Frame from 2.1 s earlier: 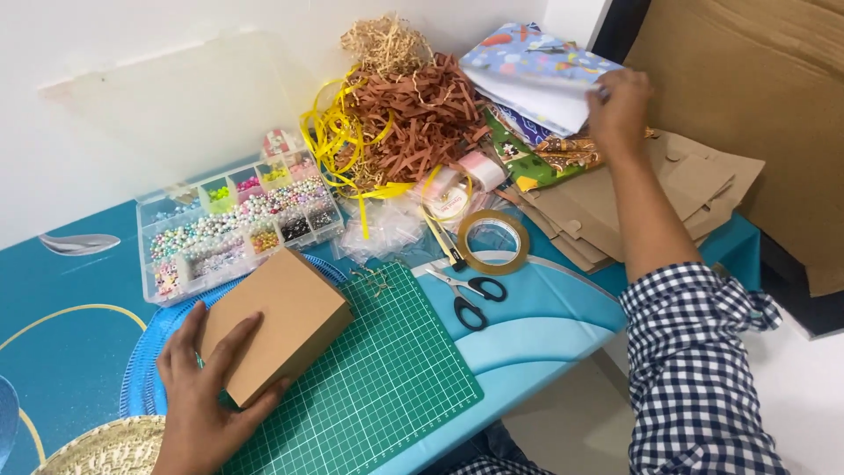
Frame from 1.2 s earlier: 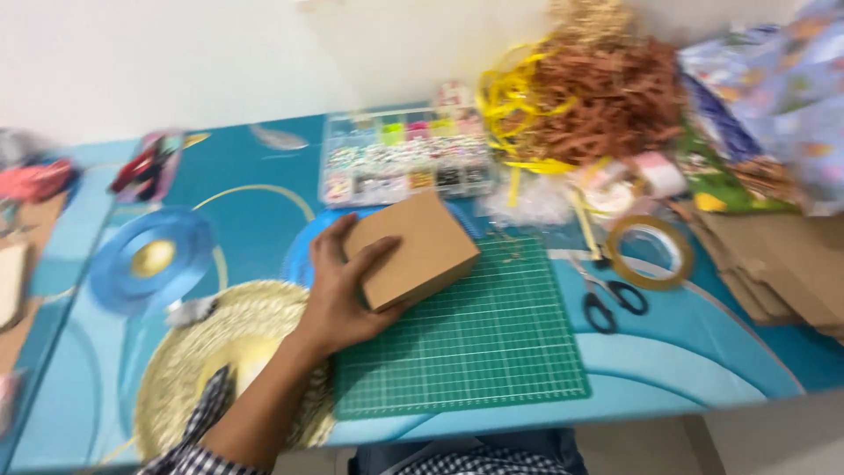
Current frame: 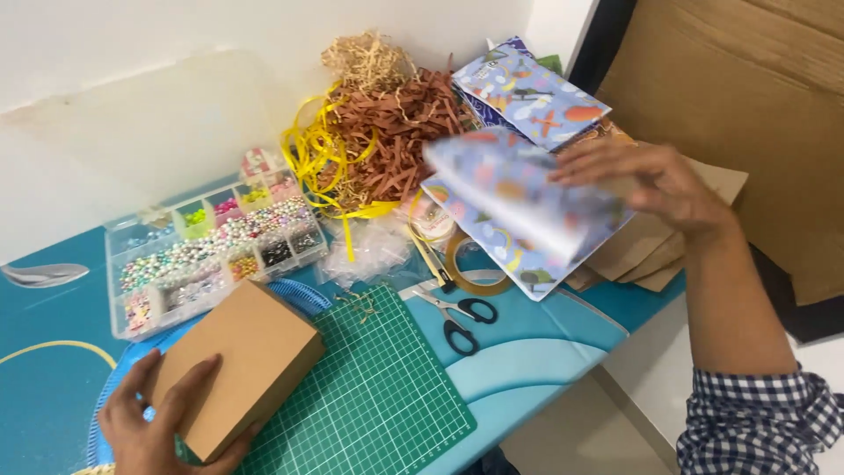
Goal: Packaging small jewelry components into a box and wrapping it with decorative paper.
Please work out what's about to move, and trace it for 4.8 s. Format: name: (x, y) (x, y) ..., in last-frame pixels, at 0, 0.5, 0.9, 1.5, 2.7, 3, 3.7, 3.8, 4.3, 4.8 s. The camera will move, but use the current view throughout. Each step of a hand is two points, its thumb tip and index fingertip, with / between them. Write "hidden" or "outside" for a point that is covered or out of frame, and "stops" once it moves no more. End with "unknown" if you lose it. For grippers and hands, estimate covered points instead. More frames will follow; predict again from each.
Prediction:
purple swirl-patterned wrapping paper: (485, 112) hidden hidden hidden (632, 52) (661, 46) (425, 182) (368, 217) (247, 310) (328, 342)
light blue aircraft-print wrapping paper: (525, 211) (523, 205) (535, 97) (526, 118) (493, 39) (512, 63) (496, 123) stops
light blue aircraft-print wrapping paper: (530, 95) (530, 95) hidden hidden (515, 29) (541, 69) hidden hidden hidden hidden
left hand: (255, 439)/(211, 361) (254, 435)/(208, 359) (242, 443)/(214, 362) (481, 243)/(486, 188) (492, 102)/(493, 57) (526, 121)/(520, 79) (366, 236)/(375, 223) (310, 286)/(317, 275) (210, 409)/(202, 402) outside
right hand: (620, 176)/(576, 167) (574, 195)/(577, 176) (575, 90)/(592, 78) (560, 123)/(583, 109) (713, 61)/(728, 53) (760, 69)/(781, 66) (509, 271)/(528, 231) (465, 308)/(507, 236) (316, 401)/(310, 345) (462, 338)/(473, 299)

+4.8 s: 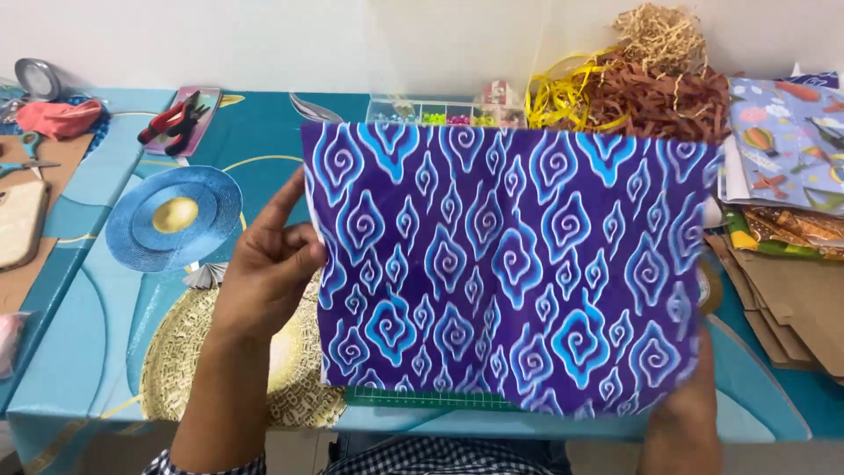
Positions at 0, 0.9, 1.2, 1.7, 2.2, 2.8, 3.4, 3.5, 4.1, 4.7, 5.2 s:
brown cardboard box: (423, 231) (423, 231) (425, 243) (490, 208) (597, 209) (443, 298) (443, 299) (441, 301) (434, 312) (436, 312) (437, 301)
purple swirl-patterned wrapping paper: (508, 267) (337, 448) (320, 450) (329, 352) (431, 302) (455, 376) (455, 360) (453, 363) (451, 377) stops
left hand: (323, 252)/(305, 179) (216, 438)/(204, 427) (155, 447)/(155, 436) (159, 338)/(172, 347) (303, 235)/(300, 253) (327, 430)/(360, 414) outside outside outside outside outside
right hand: (636, 333)/(660, 306) (520, 294)/(518, 194) (458, 296)/(407, 201) (494, 254)/(446, 175) (611, 291)/(571, 167) (466, 378)/(405, 280) (460, 358)/(407, 281) (457, 358)/(404, 282) (446, 375)/(399, 291) (441, 377)/(402, 291) (441, 361)/(400, 279)

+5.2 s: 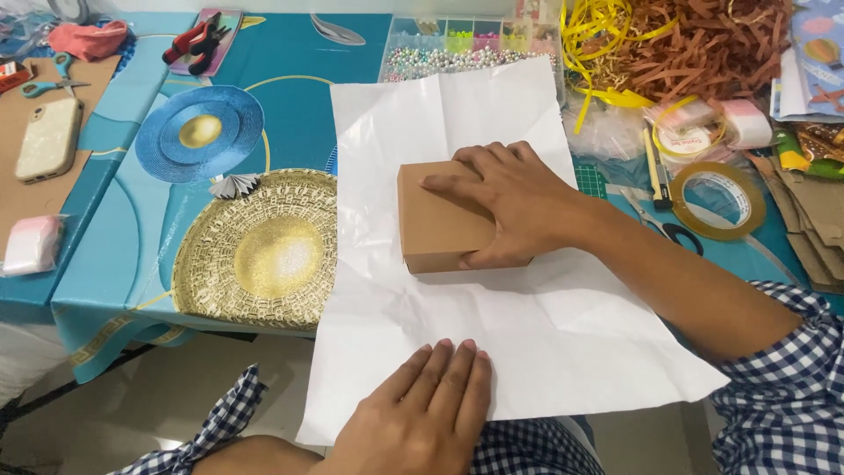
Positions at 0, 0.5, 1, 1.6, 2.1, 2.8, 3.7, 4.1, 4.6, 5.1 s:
purple swirl-patterned wrapping paper: (475, 281) (458, 150) (482, 196) (471, 194) (455, 196) (457, 196) (464, 207) (465, 210) (458, 205) (460, 212)
left hand: (469, 402)/(480, 360) (437, 266)/(449, 284) (450, 168)/(450, 151) (437, 182)/(440, 160) (419, 171)/(440, 152) (485, 259)/(415, 171) (533, 290)/(503, 202) (530, 296)/(495, 193) (520, 264)/(496, 200) (516, 264)/(496, 199)
right hand: (461, 265)/(423, 184) (463, 251)/(420, 187) (483, 190)/(445, 159) (560, 53)/(520, 122) (467, 289)/(441, 178) (493, 287)/(443, 185) (485, 169)/(491, 204) (507, 162)/(484, 189) (515, 184)/(500, 162) (498, 123)/(508, 110)

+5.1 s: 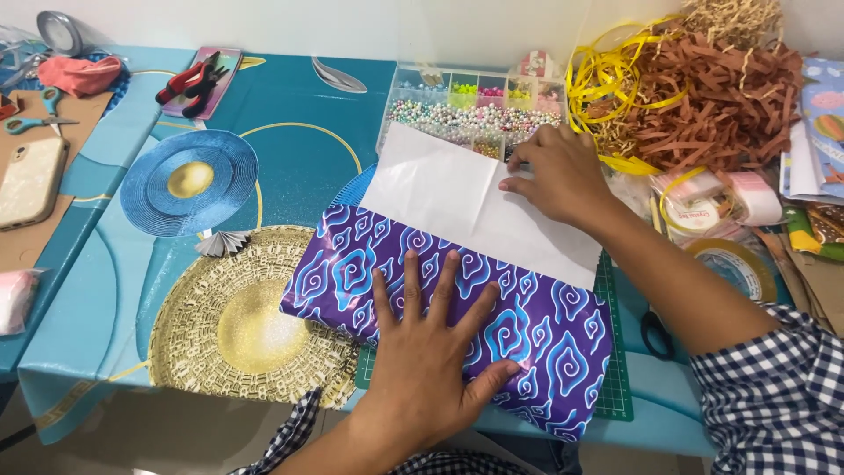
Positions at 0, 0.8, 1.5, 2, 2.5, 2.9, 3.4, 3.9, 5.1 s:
purple swirl-patterned wrapping paper: (459, 270) (459, 283) (450, 299) (448, 293) (454, 304) (446, 302) (446, 299) (448, 275) (448, 298)
left hand: (520, 364)/(498, 284) (521, 373)/(504, 288) (476, 337)/(446, 246) (457, 313)/(409, 283) (348, 267)/(319, 247) (335, 218)/(342, 215) (332, 253)/(321, 220) (348, 214)/(339, 212) (403, 225)/(521, 218)
right hand: (500, 183)/(511, 169) (487, 174)/(495, 166) (465, 242)/(468, 232) (449, 330)/(430, 303) (436, 380)/(435, 317) (450, 369)/(439, 313) (444, 382)/(443, 289) (455, 376)/(439, 299) (449, 379)/(433, 268)

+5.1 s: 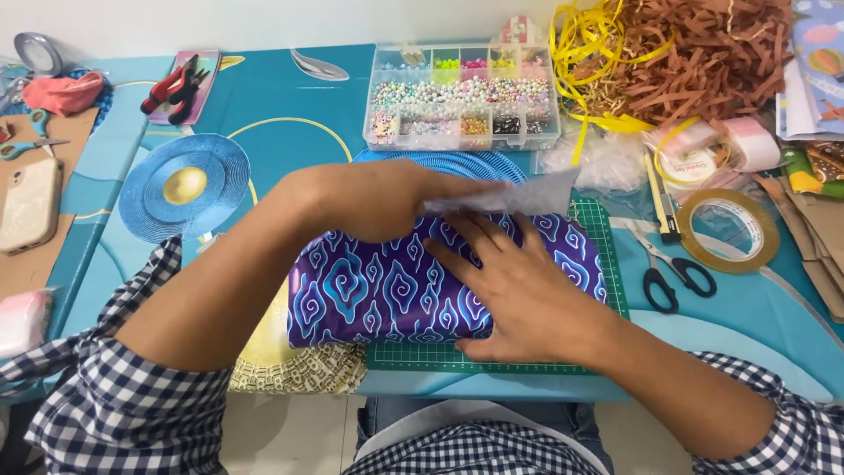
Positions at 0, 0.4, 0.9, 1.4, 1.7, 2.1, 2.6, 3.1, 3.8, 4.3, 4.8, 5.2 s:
left hand: (392, 202)/(509, 183) (441, 250)/(492, 194) (444, 274)/(482, 199) (443, 275)/(471, 181) (435, 265)/(474, 214) (416, 263)/(442, 240) (313, 222)/(319, 217) (240, 238)/(275, 250) (422, 323)/(423, 306) (435, 317)/(434, 295) (445, 320)/(445, 292) (416, 289)/(414, 202)
right hand: (455, 350)/(428, 243) (443, 348)/(445, 243) (538, 240)/(559, 198) (589, 190)/(581, 193) (609, 227)/(580, 204) (456, 363)/(459, 261) (459, 337)/(454, 272) (457, 335)/(454, 275) (479, 345)/(463, 269) (488, 303)/(473, 259) (482, 158)/(474, 131) (462, 271)/(464, 199)

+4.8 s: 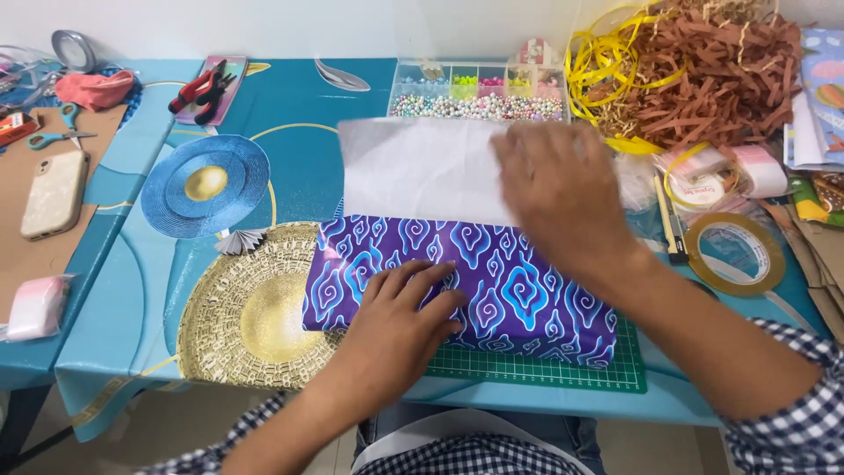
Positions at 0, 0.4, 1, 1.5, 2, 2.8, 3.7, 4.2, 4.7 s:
purple swirl-patterned wrapping paper: (459, 264) (463, 262) (463, 257) (463, 252) (464, 258) (457, 277) (463, 282) stops
left hand: (458, 325)/(460, 297) (431, 293)/(432, 207) (438, 251)/(434, 218) (476, 306)/(460, 225) (483, 320)/(457, 228) (473, 334)/(452, 232) (471, 326)/(451, 269) (466, 278)/(444, 248) (476, 249)/(424, 225)
right hand: (504, 168)/(498, 141) (477, 277)/(482, 207) (457, 339)/(465, 231) (459, 338)/(465, 223) (482, 156)/(487, 122) (490, 227)/(472, 210) (471, 311)/(462, 269) (479, 333)/(461, 296) (480, 337)/(467, 294)

